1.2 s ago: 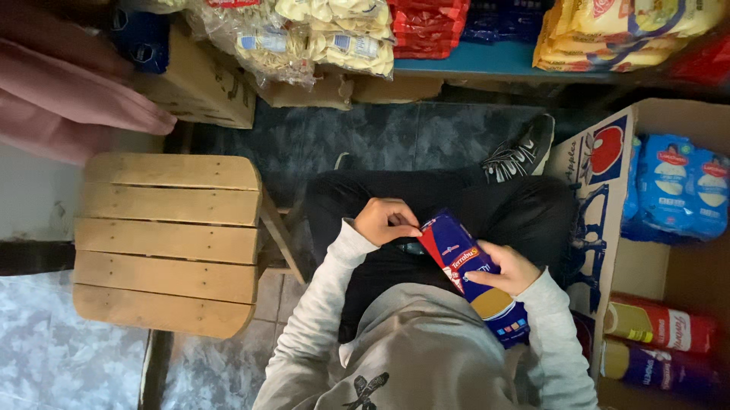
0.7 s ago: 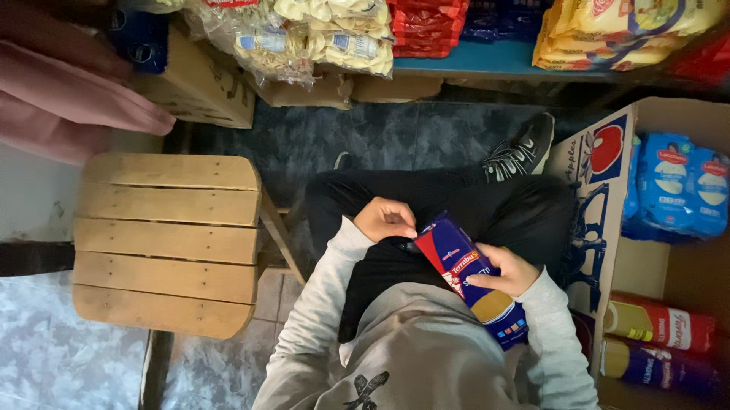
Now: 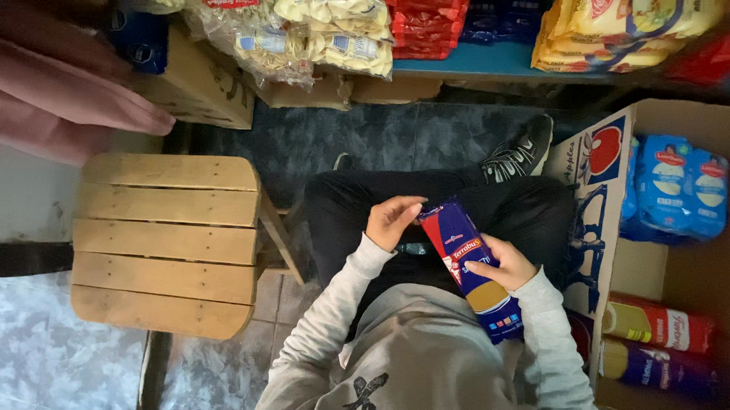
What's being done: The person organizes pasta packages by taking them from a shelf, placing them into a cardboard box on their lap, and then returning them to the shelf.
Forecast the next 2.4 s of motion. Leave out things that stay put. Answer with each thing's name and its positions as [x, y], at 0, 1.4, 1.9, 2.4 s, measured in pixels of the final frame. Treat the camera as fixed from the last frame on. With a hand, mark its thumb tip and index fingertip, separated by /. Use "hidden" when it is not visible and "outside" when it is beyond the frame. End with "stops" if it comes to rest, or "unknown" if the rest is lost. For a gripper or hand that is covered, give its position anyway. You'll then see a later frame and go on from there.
left hand: [421, 208]/[421, 202] [427, 211]/[427, 213] [422, 207]/[418, 211] [421, 213]/[414, 220]

